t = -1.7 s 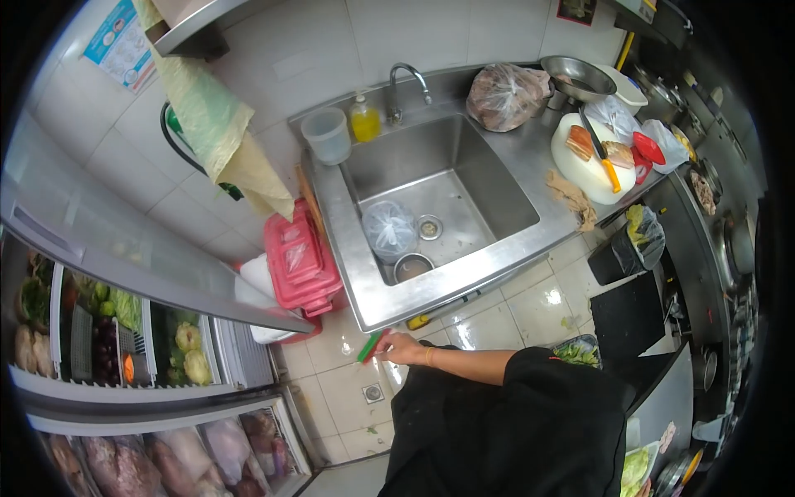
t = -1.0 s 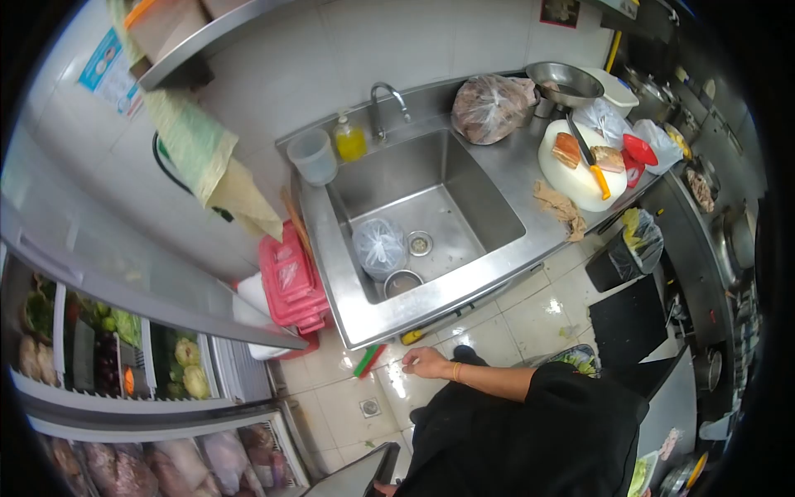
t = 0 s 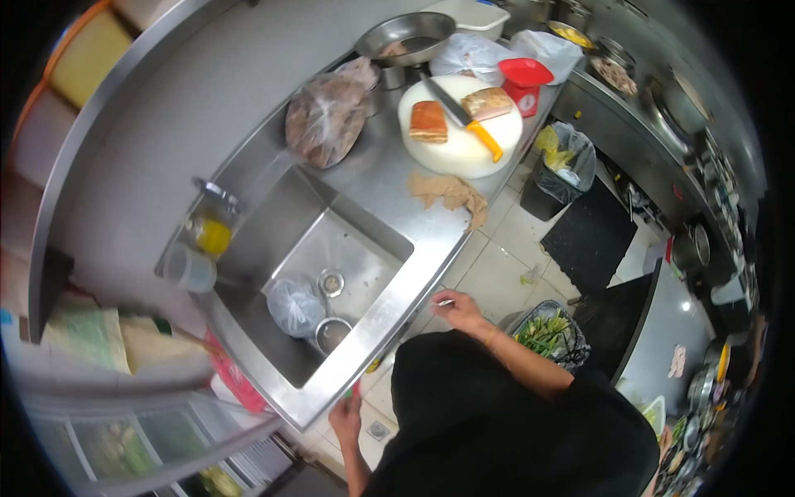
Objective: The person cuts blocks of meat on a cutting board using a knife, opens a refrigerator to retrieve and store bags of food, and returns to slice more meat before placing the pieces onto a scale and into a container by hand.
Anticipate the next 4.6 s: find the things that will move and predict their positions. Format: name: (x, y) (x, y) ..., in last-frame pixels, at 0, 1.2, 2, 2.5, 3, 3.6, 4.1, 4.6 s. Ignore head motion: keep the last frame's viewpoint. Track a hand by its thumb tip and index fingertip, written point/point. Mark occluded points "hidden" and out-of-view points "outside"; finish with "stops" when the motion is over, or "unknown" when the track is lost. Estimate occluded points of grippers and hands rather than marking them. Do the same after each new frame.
knife with yellow handle: (461, 116) (461, 116) (456, 112) (448, 114) (458, 135) (481, 158) (483, 162) (477, 140)
rectangular pork belly block: (487, 103) (487, 103) (486, 105) (489, 107) (493, 124) (474, 110) (476, 118) (474, 110)
left hand: (355, 398)/(352, 396) (478, 230)/(467, 228) (492, 135)/(479, 134) (491, 140)/(468, 134) (503, 169)/(495, 176) (527, 184)/(524, 198) (516, 178)/(524, 199) (513, 158)/(524, 181)
right hand: (433, 309)/(434, 301) (546, 213)/(551, 204) (490, 110)/(490, 95) (507, 116)/(482, 101) (508, 125)/(486, 118) (489, 111)/(463, 106) (490, 122)/(474, 109) (478, 114)/(468, 101)

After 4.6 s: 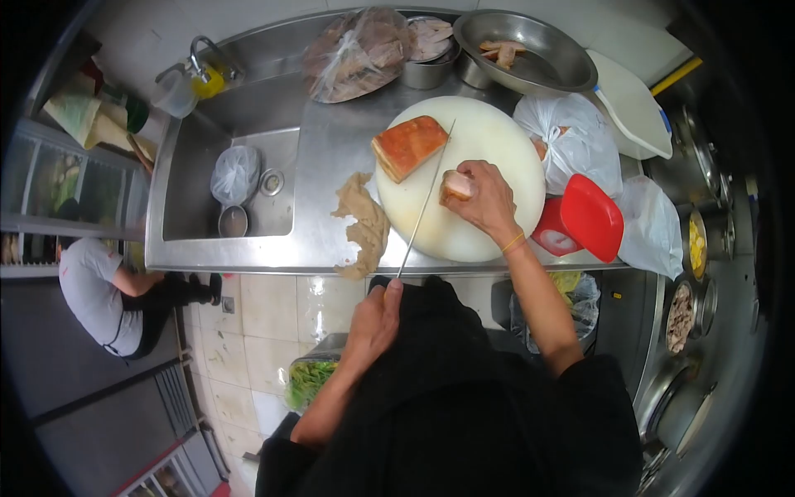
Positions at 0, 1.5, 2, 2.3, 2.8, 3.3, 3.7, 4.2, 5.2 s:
knife with yellow handle: (420, 217) (435, 207) (445, 179) (432, 198) (435, 206) (423, 235) (413, 242) (385, 230) (363, 218)
rectangular pork belly block: (457, 188) (462, 182) (458, 183) (458, 184) (458, 184) (460, 183) (462, 180) (505, 178) (505, 178)
thin pork trimming slice: hidden hidden hidden hidden (430, 170) (430, 170) (430, 170) (430, 170) (414, 204)
left hand: (395, 281)/(390, 307) (410, 275)/(397, 304) (427, 237)/(417, 237) (427, 262)/(409, 273) (415, 270)/(405, 267) (392, 306)/(375, 329) (390, 300)/(372, 325) (351, 307)/(353, 333) (335, 274)/(343, 301)
right hand: (454, 196)/(463, 172) (456, 188)/(460, 167) (452, 190)/(457, 168) (452, 191)/(456, 169) (453, 192)/(458, 171) (454, 191)/(461, 169) (456, 181)/(466, 162) (457, 147)/(469, 141) (427, 217)/(430, 203)

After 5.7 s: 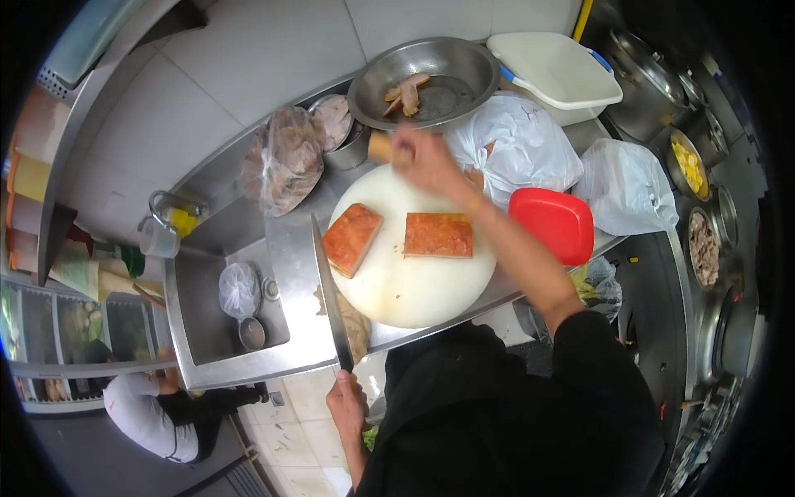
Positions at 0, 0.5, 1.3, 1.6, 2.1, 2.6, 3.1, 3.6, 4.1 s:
knife with yellow handle: (333, 313) (350, 321) (348, 309) (356, 320) (347, 331) (346, 332) (398, 330) (403, 328) (409, 330)
rectangular pork belly block: (439, 235) (432, 234) (545, 215) (542, 220) (542, 222) (473, 246) (421, 275) stops
thin pork trimming slice: (383, 148) (406, 92) stops
left hand: (340, 369)/(359, 388) (359, 377)/(379, 397) (340, 368)/(352, 389) (341, 377)/(348, 399) (331, 385)/(340, 401) (337, 385)/(349, 404) (375, 388)/(379, 407) (382, 385)/(376, 406) (392, 392)/(375, 404)
right hand: (398, 163)/(399, 152) (436, 249)/(430, 204) (551, 240)/(548, 195) (549, 245)/(543, 197) (550, 246)/(549, 196) (482, 276)/(483, 225) (461, 260)/(460, 244) (458, 265)/(451, 253) (451, 271)/(450, 252)

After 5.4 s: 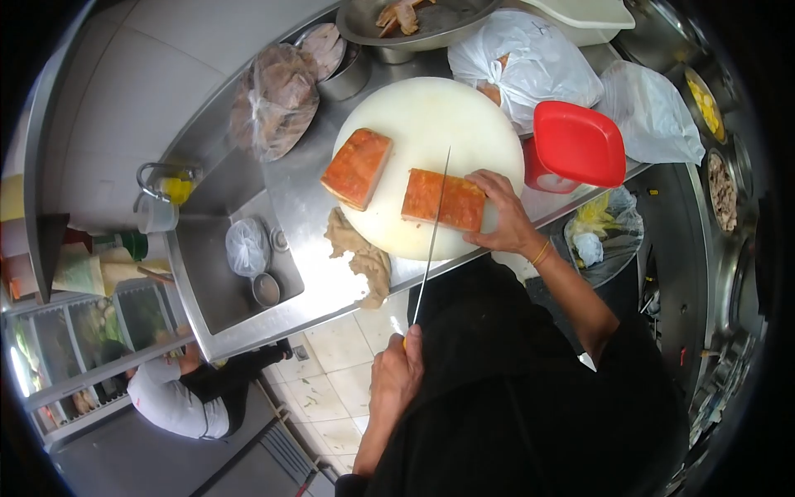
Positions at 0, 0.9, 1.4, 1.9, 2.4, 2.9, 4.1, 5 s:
knife with yellow handle: (429, 263) (438, 258) (441, 256) (438, 253) (439, 253) (440, 254) (447, 214) (447, 222)
left hand: (414, 328)/(408, 350) (424, 323)/(414, 342) (430, 322)/(415, 337) (422, 320)/(416, 343) (425, 323)/(417, 340) (427, 324)/(417, 341) (435, 275)/(424, 299) (442, 281)/(430, 300)
right hand: (470, 233)/(470, 178) (461, 227)/(457, 209) (463, 227)/(458, 208) (459, 225)/(456, 208) (460, 224)/(455, 209) (459, 225)/(457, 209) (466, 184)/(463, 169) (400, 140)/(399, 111)

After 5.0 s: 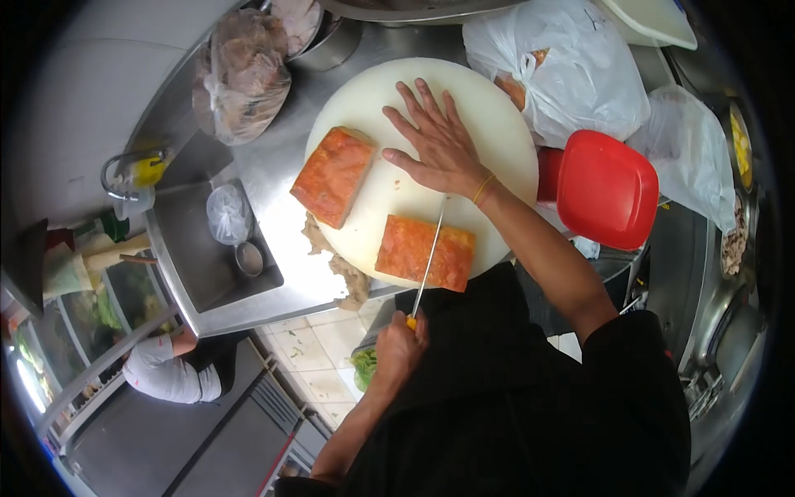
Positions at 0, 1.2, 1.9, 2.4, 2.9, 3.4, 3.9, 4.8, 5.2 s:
knife with yellow handle: (435, 242) (412, 280) (356, 283) (350, 288) (348, 288) (347, 305) (318, 317) (321, 308) (349, 304)
rectangular pork belly block: (425, 252) (399, 177) (405, 174) (405, 204) (605, 156) (632, 190) (616, 174) (631, 177) (608, 149)
small pork belly chunk: hidden (450, 257) (477, 137) (480, 131) stops
left hand: (422, 311)/(407, 327) (387, 344)/(389, 360) (350, 357)/(367, 377) (344, 356)/(362, 373) (334, 351)/(350, 366) (334, 361)/(349, 372) (318, 373)/(340, 378) (319, 366)/(342, 371) (337, 364)/(359, 376)
right hand: (386, 150)/(389, 106) (402, 194)/(413, 131) (488, 158)/(482, 117) (418, 235)/(410, 191) (611, 213)/(629, 160) (577, 205)/(599, 169) (375, 241)/(381, 195) (581, 228)/(603, 189) (614, 208)/(613, 143)

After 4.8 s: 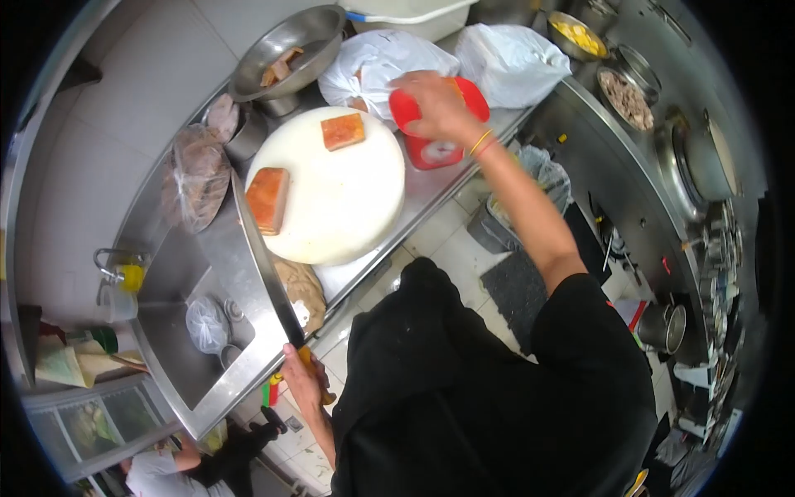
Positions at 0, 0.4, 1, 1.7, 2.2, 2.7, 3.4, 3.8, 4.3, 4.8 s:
knife with yellow handle: (270, 281) (289, 264) (298, 257) (315, 246) (317, 245) (318, 241) (309, 213) (302, 195) (314, 217) (316, 215)
rectangular pork belly block: (450, 92) (441, 100) (341, 209) (340, 203) (342, 205) stops
left hand: (281, 344)/(312, 361) (296, 332)/(327, 353) (310, 316)/(340, 338) (322, 302)/(342, 331) (326, 302)/(340, 331) (326, 294)/(335, 323) (319, 256)/(332, 287) (318, 243)/(333, 270) (327, 261)/(340, 291) (327, 254)/(338, 277)
right hand: (411, 120)/(392, 84) (442, 109)/(413, 79) (322, 203)/(316, 190) (315, 200)/(310, 184) stops

